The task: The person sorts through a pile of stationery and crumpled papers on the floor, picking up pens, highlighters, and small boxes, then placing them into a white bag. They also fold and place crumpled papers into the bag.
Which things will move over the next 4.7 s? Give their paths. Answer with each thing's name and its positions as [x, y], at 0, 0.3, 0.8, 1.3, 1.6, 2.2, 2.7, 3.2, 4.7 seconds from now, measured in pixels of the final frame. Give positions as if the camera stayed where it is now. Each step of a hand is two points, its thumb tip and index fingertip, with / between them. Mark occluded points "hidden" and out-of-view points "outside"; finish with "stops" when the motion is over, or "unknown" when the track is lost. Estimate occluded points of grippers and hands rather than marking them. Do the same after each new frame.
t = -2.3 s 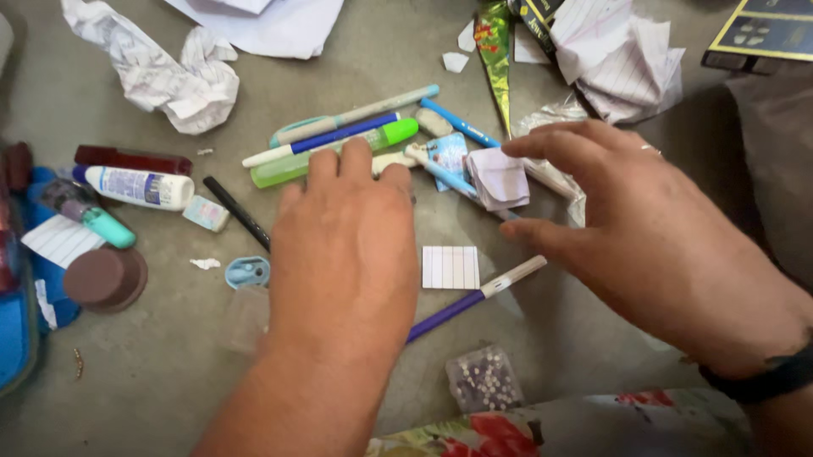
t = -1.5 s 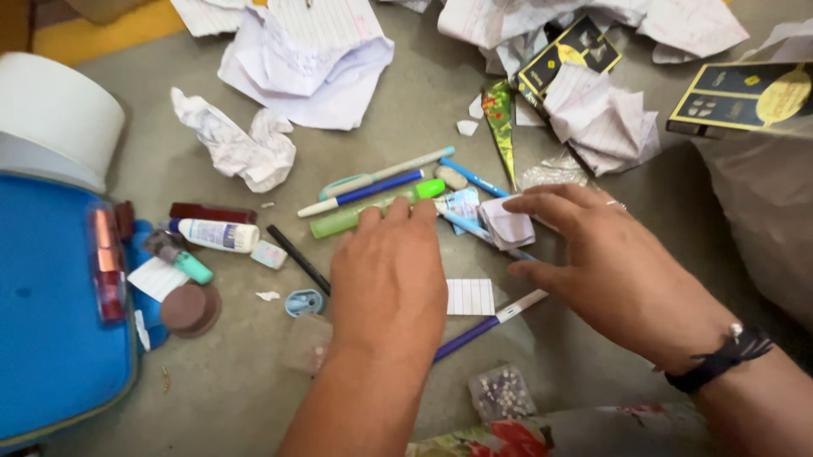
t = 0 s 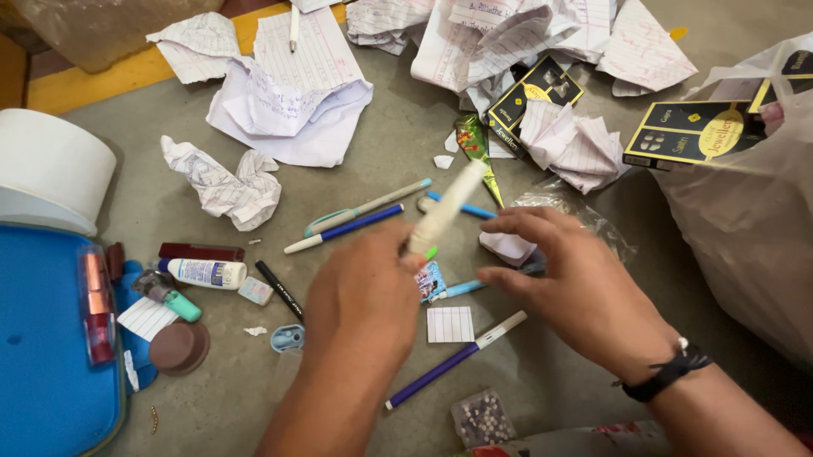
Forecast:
white glue pen: [445, 209] [512, 224] [513, 225] [492, 238] [500, 248] [740, 416] outside hidden outside
green glue pen: [428, 253] [428, 253] [397, 270] [462, 243] [470, 248] [641, 382] outside outside outside
blue cartoon keychain: [429, 279] [480, 356] stops
left hand: [421, 250]/[419, 234] [421, 280]/[416, 254] [361, 266]/[365, 269] [449, 278]/[456, 238] [481, 272]/[486, 231] outside/[686, 339] outside unknown
right hand: [484, 276]/[488, 232] [508, 231]/[487, 225] [515, 231]/[496, 217] [501, 230]/[480, 226] [500, 256]/[478, 238] [745, 441]/[649, 347] outside unknown

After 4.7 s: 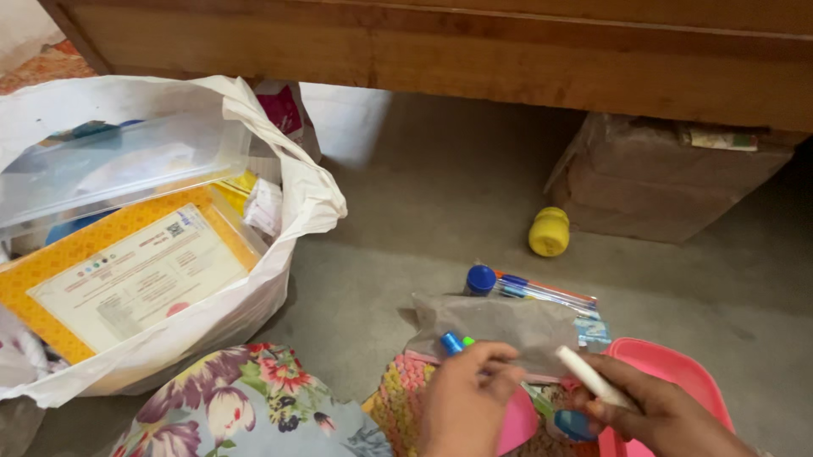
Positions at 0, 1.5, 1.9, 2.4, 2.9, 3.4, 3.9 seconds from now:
white glue pen: [600, 386] [484, 350] stops
left hand: [517, 380]/[508, 358] [344, 409]/[359, 366] outside outside outside outside outside
right hand: [589, 407]/[569, 363] [441, 418]/[434, 342] outside/[140, 427] outside outside outside outside

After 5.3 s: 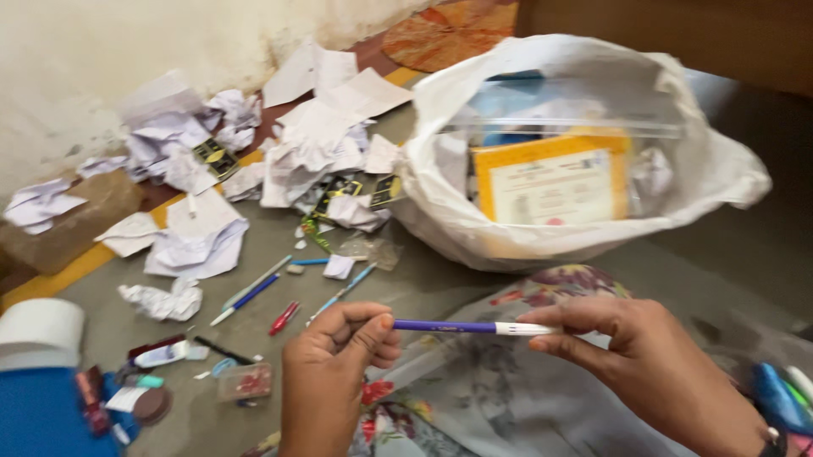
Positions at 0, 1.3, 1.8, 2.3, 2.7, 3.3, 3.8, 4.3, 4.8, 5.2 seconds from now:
purple marker with white cap: [470, 328] outside outside outside outside stops
left hand: [382, 320]/[387, 313] outside [770, 376]/[772, 377] [760, 395]/[782, 376] [783, 353]/[806, 337] [497, 317]/[507, 300] [309, 336]/[304, 299] [274, 347]/[261, 307] [308, 379]/[332, 346] [323, 349]/[328, 334]
right hand: [531, 339]/[524, 321] outside outside outside outside [604, 310]/[603, 269] [400, 315]/[394, 260] [355, 339]/[336, 284] [372, 351]/[348, 303] [371, 353]/[356, 310]

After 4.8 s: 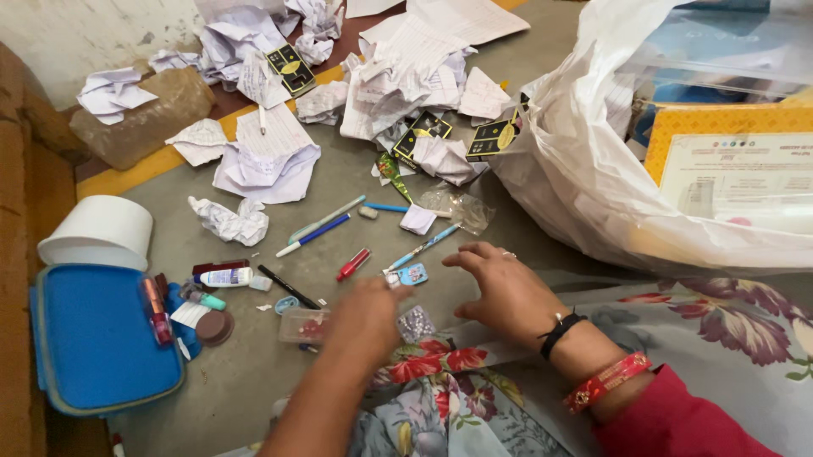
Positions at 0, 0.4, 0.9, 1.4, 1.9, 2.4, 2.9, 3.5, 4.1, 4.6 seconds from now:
small clear box of silver beads: [415, 324] [424, 308] [452, 254] [484, 257] [601, 292] outside outside outside outside outside
left hand: [383, 326]/[410, 296] [403, 298]/[409, 283] [429, 262]/[455, 272] [471, 289]/[450, 232] [578, 335]/[541, 261] [758, 412]/[723, 341] outside outside outside outside
right hand: [462, 314]/[443, 256] [462, 317]/[450, 266] [458, 301]/[456, 230] [494, 248]/[480, 234] [652, 270]/[592, 252] outside outside outside outside outside

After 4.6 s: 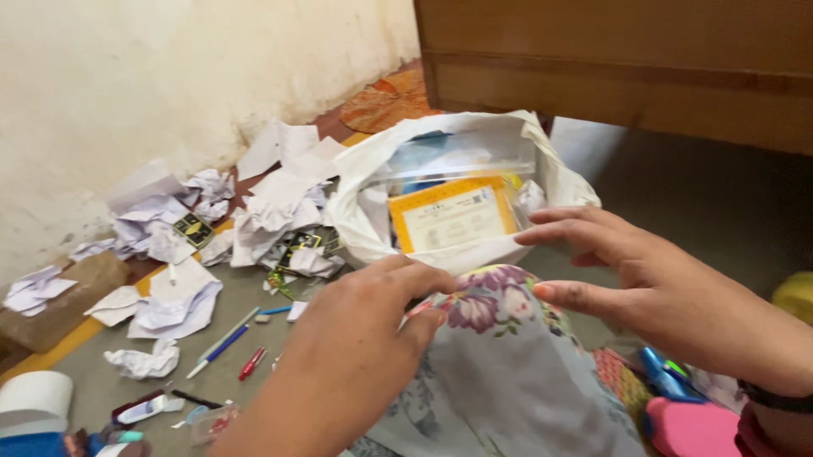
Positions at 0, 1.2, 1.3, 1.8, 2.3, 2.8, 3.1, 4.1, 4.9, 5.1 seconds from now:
crumpled white paper: hidden hidden hidden [263, 228] [263, 228] [277, 223] [253, 210] [283, 247] [377, 222] [391, 220]
creased lined paper sheet: [257, 248] [257, 248] [257, 248] [257, 248] [257, 248] [259, 243] [231, 217] [213, 272] stops
left hand: [441, 311]/[455, 285] [207, 240]/[207, 216] [195, 256]/[192, 233] [210, 276]/[200, 263] [231, 281]/[219, 257] [235, 286]/[226, 263] [236, 281]/[211, 253] [281, 280]/[261, 224] [348, 235]/[356, 214] [365, 216]/[378, 204]
right hand: [540, 286]/[520, 242] [215, 207]/[221, 181] [190, 223]/[198, 198] [200, 270]/[206, 244] [256, 264]/[255, 220] [270, 262]/[272, 252] [247, 234]/[253, 232] [298, 263]/[292, 254] [376, 249]/[397, 225] [401, 225]/[403, 206]

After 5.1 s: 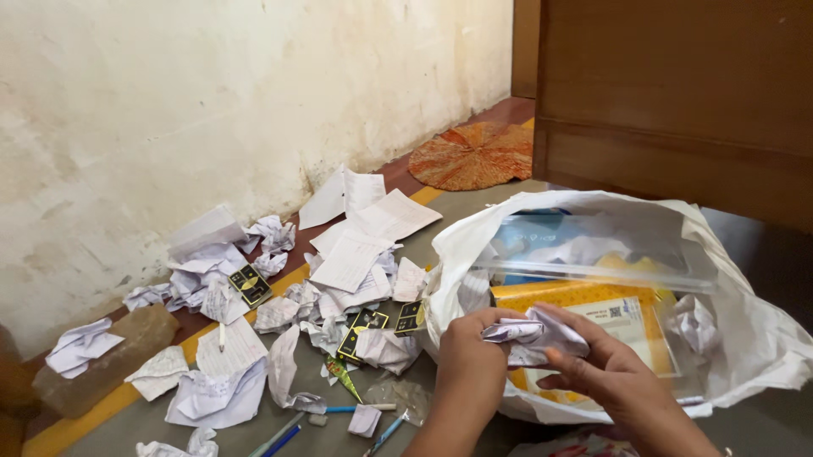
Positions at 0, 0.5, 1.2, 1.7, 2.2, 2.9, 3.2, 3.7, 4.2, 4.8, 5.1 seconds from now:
crumpled white paper: [533, 336] [515, 350] hidden hidden hidden hidden hidden hidden hidden hidden hidden
creased lined paper sheet: [285, 366] [285, 366] [285, 366] [285, 366] [285, 366] [310, 367] [254, 393] [254, 411] [330, 356] [386, 349] [397, 368]
left hand: [509, 335]/[524, 317] [450, 377]/[472, 338] [490, 366]/[490, 352] [492, 368]/[492, 354] [329, 387]/[331, 350] [297, 369]/[300, 367] [295, 402]/[283, 371] [227, 422]/[209, 414] [292, 364]/[288, 333] [414, 393]/[422, 379] [395, 376]/[388, 319]
right hand: [555, 351]/[544, 314] [557, 354]/[543, 334] [542, 411]/[539, 371] [521, 385]/[517, 381] [397, 385]/[390, 351] [396, 406]/[389, 365] [393, 414]/[391, 367] [404, 416]/[402, 370] [399, 383]/[410, 364] [416, 359]/[397, 371] [427, 369]/[419, 365]

